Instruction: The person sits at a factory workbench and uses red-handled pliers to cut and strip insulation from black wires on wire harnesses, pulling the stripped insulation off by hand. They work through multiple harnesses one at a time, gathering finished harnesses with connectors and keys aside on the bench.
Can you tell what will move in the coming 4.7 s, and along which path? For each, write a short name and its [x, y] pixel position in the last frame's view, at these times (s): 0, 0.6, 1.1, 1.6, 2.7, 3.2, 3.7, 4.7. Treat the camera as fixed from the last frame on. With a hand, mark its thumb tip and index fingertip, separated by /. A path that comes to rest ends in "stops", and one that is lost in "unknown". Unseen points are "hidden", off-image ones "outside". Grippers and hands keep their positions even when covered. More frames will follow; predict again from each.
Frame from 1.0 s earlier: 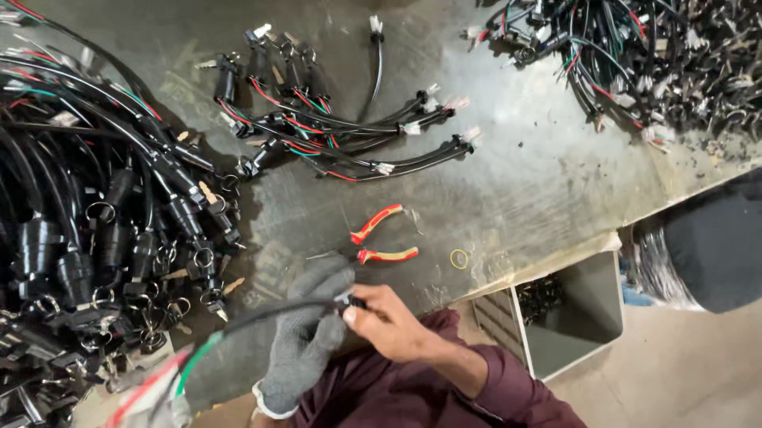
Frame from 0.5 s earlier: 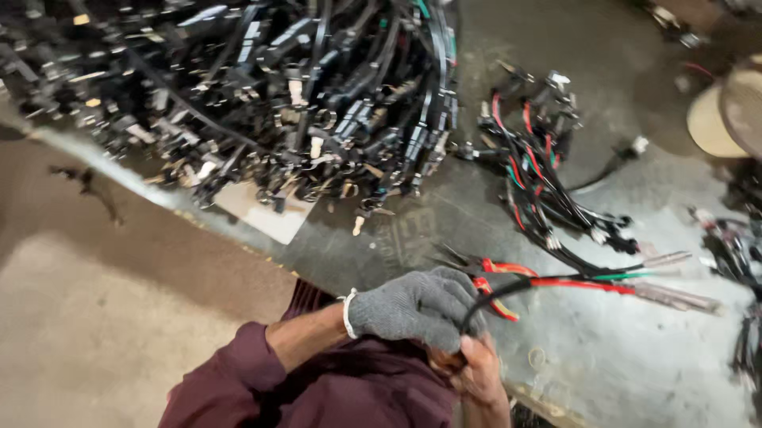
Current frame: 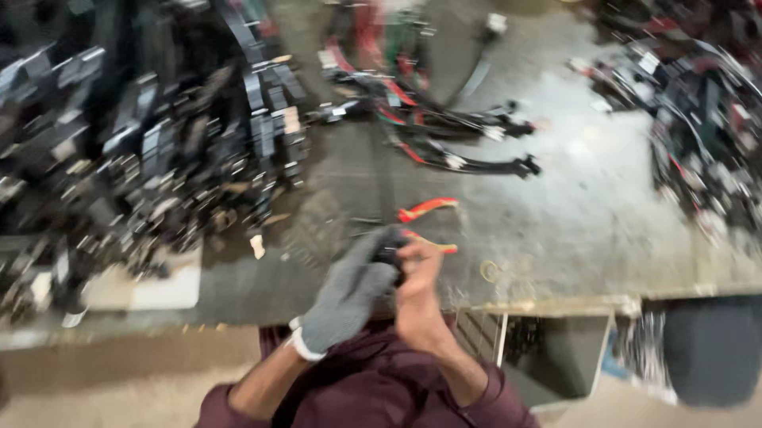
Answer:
red-handled pliers: [414, 219] [450, 244] [395, 281] [389, 281] [399, 288] [409, 291] [418, 222] [418, 222]
black wire harness with key switch: [385, 178] [450, 187] [456, 221] [465, 215] [487, 241] [476, 228] hidden hidden
left hand: [384, 271]/[391, 237] [376, 284]/[382, 260] [390, 319]/[373, 249] [383, 306]/[364, 250] [383, 331]/[390, 274] [388, 319]/[386, 261] [248, 176]/[193, 105] [376, 281]/[384, 271]
right hand: [401, 281]/[406, 245] [429, 250]/[427, 230] [371, 273]/[399, 264] [380, 289]/[386, 265] [367, 284]/[385, 271] [375, 283]/[392, 267] [396, 158]/[418, 123] [454, 262]/[431, 273]

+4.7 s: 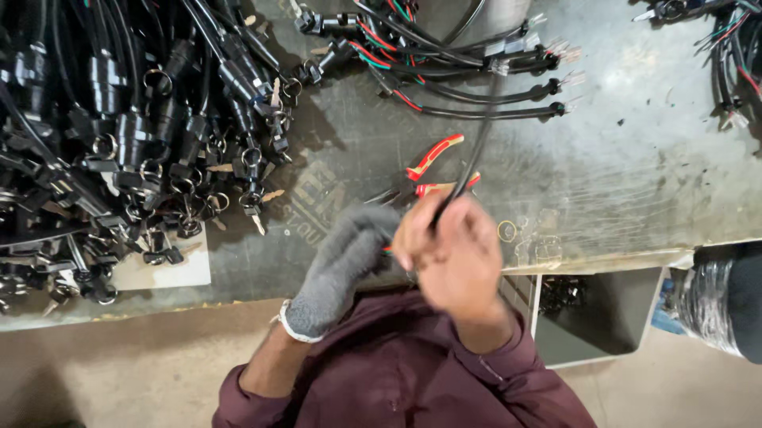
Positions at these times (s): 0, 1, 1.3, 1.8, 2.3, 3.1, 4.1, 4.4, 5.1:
red-handled pliers: [421, 178] [421, 178] [421, 178] [421, 178] [421, 178] [421, 178] [421, 178] [421, 178] [429, 221]
black wire harness with key switch: [467, 172] [477, 313] [497, 288] [250, 222] [250, 237] [300, 187] [309, 189] [363, 125] [406, 153]
left hand: [377, 247]/[388, 236] [440, 339]/[445, 329] [427, 330]/[430, 306] [380, 244]/[370, 219] [382, 259]/[364, 230] [381, 244]/[360, 197] [392, 269]/[394, 259] [380, 228]/[383, 198] [360, 248]/[367, 222]
right hand: [449, 223]/[425, 238] [616, 248]/[533, 314] [705, 240]/[605, 272] [386, 262]/[392, 219] [405, 249]/[385, 219] [397, 245]/[393, 215] [404, 272]/[372, 251] [390, 246]/[398, 202] [405, 225]/[402, 213]

